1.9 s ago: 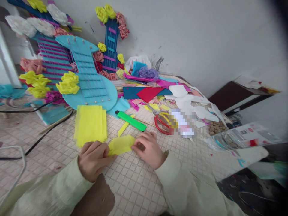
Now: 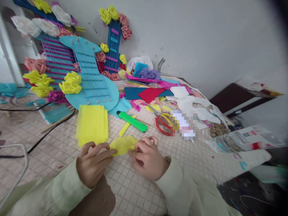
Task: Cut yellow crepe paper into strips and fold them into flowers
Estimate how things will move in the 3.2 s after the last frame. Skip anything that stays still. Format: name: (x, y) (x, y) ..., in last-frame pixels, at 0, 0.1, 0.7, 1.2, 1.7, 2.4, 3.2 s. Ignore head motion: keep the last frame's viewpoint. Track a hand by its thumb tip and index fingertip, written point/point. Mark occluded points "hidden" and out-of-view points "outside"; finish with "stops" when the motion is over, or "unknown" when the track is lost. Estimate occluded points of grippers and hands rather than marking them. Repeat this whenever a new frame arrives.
folded yellow crepe paper strip: (123, 145) (124, 145) (123, 146) (122, 154) (132, 155) (121, 150) (123, 148)
left hand: (105, 160)/(115, 162) (105, 160)/(115, 162) (104, 159)/(112, 161) (103, 153)/(113, 156) (124, 149)/(126, 150) (123, 142)/(124, 142) (111, 158)/(112, 155)
right hand: (134, 157)/(129, 156) (137, 155)/(132, 156) (140, 148)/(135, 148) (112, 147)/(113, 146) (130, 136)/(131, 137) (140, 143)/(134, 138) (137, 150)/(135, 150)

